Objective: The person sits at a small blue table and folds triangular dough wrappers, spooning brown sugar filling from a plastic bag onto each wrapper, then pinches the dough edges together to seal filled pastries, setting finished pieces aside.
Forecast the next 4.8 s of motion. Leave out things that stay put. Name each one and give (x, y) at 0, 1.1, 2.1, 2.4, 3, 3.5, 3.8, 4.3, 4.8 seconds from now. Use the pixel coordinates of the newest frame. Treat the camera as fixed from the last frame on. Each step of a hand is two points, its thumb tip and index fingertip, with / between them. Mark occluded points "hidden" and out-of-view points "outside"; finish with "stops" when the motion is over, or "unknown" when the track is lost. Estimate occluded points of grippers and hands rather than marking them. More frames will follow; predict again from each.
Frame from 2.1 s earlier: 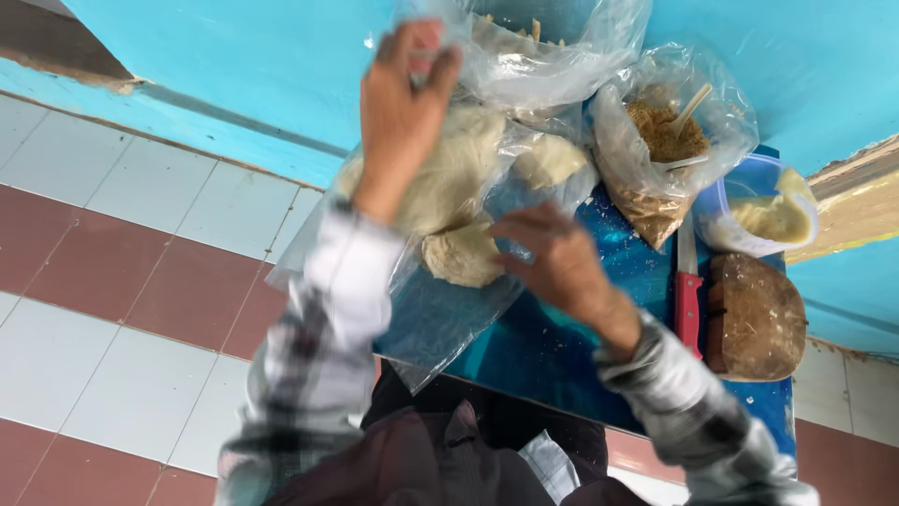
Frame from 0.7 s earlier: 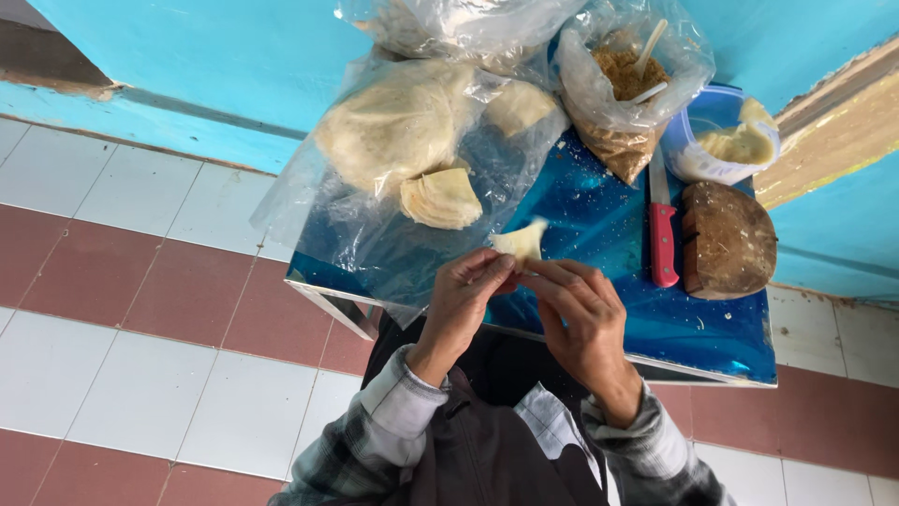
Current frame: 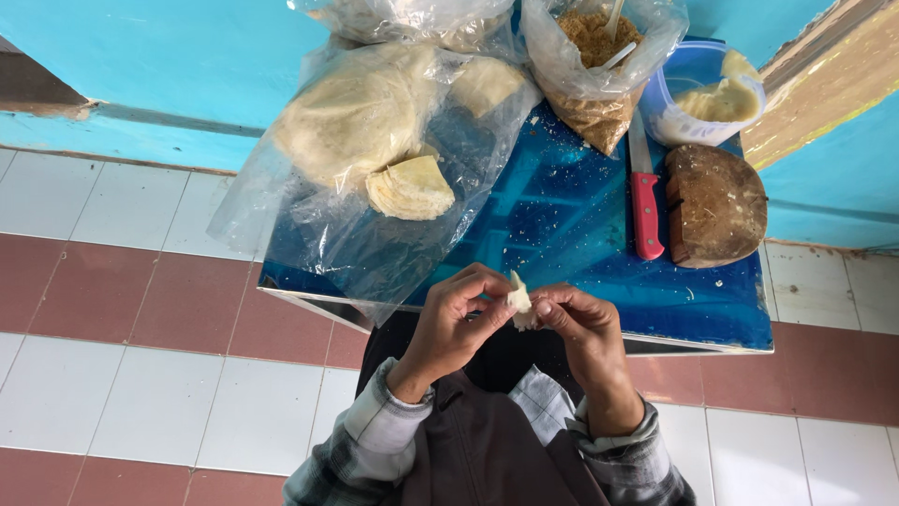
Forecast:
triangular dough wrapper: (524, 312) (553, 277) (536, 233) (536, 246) (533, 222) stops
triangular dough wrapper: (518, 295) (523, 290) (506, 172) (506, 137) (425, 166) (412, 158) stops
left hand: (513, 302)/(516, 295) (515, 257)/(511, 240) (443, 124)/(446, 107) (481, 116)/(481, 99) (398, 130)/(383, 98) (535, 241)/(535, 209) (508, 229)/(513, 201) (511, 243)/(515, 219) (509, 251)/(511, 227)
right hand: (542, 304)/(533, 300) (580, 250)/(567, 253) (533, 247)/(528, 220) (550, 258)/(548, 237) (700, 127)/(708, 98) (665, 65)/(678, 57) (665, 82)/(676, 70) (672, 78)/(670, 54) (525, 237)/(521, 199)

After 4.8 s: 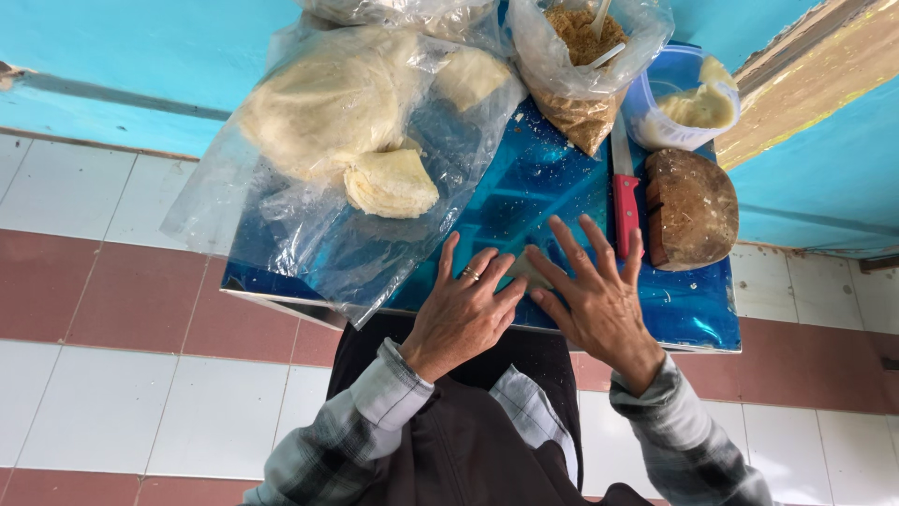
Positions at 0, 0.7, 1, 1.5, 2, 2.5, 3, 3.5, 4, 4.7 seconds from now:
small white plastic spoon: (605, 58) (605, 58) (605, 58) (605, 58) (605, 58) (605, 58) (605, 58) (585, 69) (584, 62) (600, 37)
left hand: (516, 306)/(519, 281) (511, 300)/(518, 269) (507, 297)/(514, 256) (501, 295)/(513, 251) (497, 293)/(502, 244) (500, 301)/(504, 267) (496, 301)/(499, 271) (491, 296)/(500, 267) (488, 284)/(494, 256) (489, 276)/(493, 254)
right hand: (534, 293)/(531, 252) (624, 210)/(641, 188) (643, 122)/(662, 122) (661, 125)/(679, 119) (535, 274)/(521, 251) (546, 262)/(519, 246) (568, 263)/(539, 257) (599, 36)/(594, 46) (592, 38)/(591, 41) (625, 23)/(622, 27)

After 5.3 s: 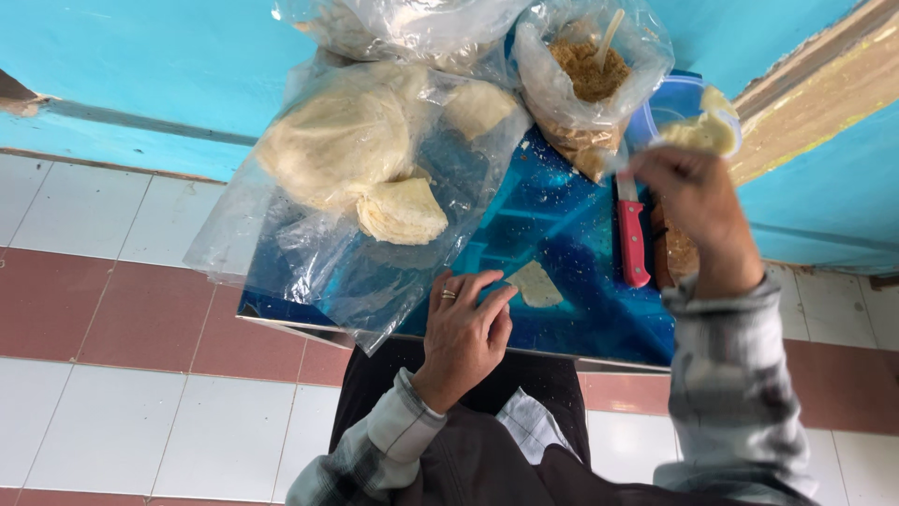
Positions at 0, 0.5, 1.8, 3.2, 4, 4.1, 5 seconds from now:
small white plastic spoon: (610, 163) (564, 306) (608, 97) hidden hidden hidden hidden
left hand: (503, 309)/(510, 289) (536, 316)/(542, 278) (518, 294)/(511, 277) (525, 280)/(518, 281) (528, 282)/(520, 283) (530, 284)/(524, 281) (554, 302)/(564, 281)
right hand: (639, 168)/(628, 171) (584, 310)/(584, 303) (634, 60)/(628, 51) (559, 301)/(568, 289) (562, 307)/(559, 294) (566, 307)/(563, 294) (575, 308)/(577, 292)

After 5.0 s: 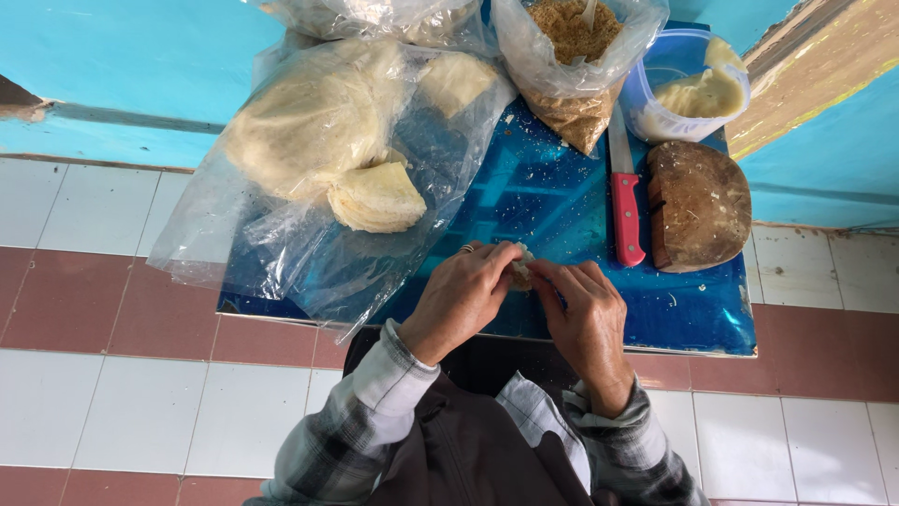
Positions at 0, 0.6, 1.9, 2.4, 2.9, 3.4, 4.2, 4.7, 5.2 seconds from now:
triangular dough wrapper: (520, 268) (515, 266) hidden hidden (496, 260) (503, 260) (516, 259) (488, 65) hidden
left hand: (511, 275)/(518, 253) (509, 286)/(514, 264) (497, 274)/(501, 268) (497, 275)/(495, 267) (495, 262)/(491, 259) (488, 260)/(494, 256) (505, 255)/(504, 248) (459, 90)/(462, 79) (395, 21)/(394, 26)
right hand: (533, 281)/(533, 264) (528, 280)/(524, 265) (511, 275)/(515, 262) (509, 266)/(512, 257) (508, 272)/(507, 264) (511, 272)/(509, 262) (527, 266)/(528, 242) (615, 296)/(619, 276) (566, 321)/(577, 290)

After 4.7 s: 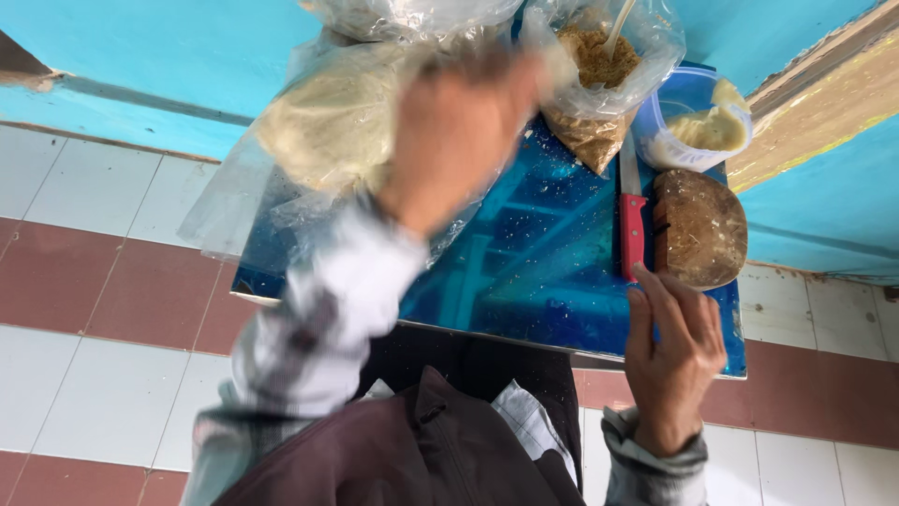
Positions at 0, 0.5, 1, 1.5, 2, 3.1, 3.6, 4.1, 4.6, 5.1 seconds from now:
triangular dough wrapper: (399, 191) (399, 191) (399, 188) (411, 186) (535, 232) (515, 294) stops
left hand: (529, 86)/(528, 79) (456, 28)/(453, 32) (380, 220)/(383, 200) (388, 238)/(389, 200) (409, 272)/(416, 249) (465, 335)/(477, 317) (471, 336)/(481, 321) (473, 336)/(482, 319) (474, 336)/(479, 317) (469, 336)/(473, 319)
right hand: (634, 287)/(639, 269) (588, 307)/(601, 279) (398, 201)/(402, 186) (415, 162)/(413, 162) (539, 233)/(535, 224) (650, 170)/(669, 144) (688, 163)/(677, 144) (686, 185)/(666, 158) (554, 308)/(515, 280) (554, 308)/(518, 281)

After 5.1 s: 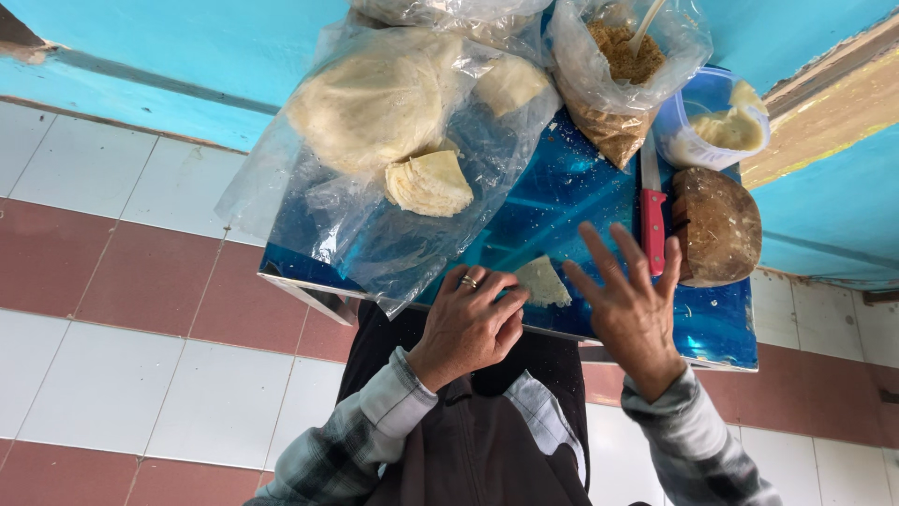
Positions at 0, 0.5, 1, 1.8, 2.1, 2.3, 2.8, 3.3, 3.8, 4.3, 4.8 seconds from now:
small white plastic spoon: hidden hidden hidden (623, 72) (615, 73) (616, 71) (633, 54) (658, 62) (634, 113) (556, 271) (551, 280)
left hand: (516, 312)/(521, 295) (516, 312)/(521, 297) (515, 313)/(521, 297) (514, 297)/(522, 280) (512, 294)/(520, 274) (510, 292)/(518, 272) (507, 262)/(509, 246) (519, 262)/(511, 262) (515, 263)/(503, 258) (514, 271)/(503, 268) (516, 269)/(510, 257)
right hand: (593, 288)/(561, 261) (590, 276)/(550, 253) (587, 297)/(544, 279) (632, 73)/(647, 69) (611, 51)/(633, 42) (629, 68)/(630, 60) (650, 39)/(646, 34) (676, 53)/(671, 42) (666, 125)/(656, 115) (578, 277)/(571, 266) (583, 300)/(571, 278)

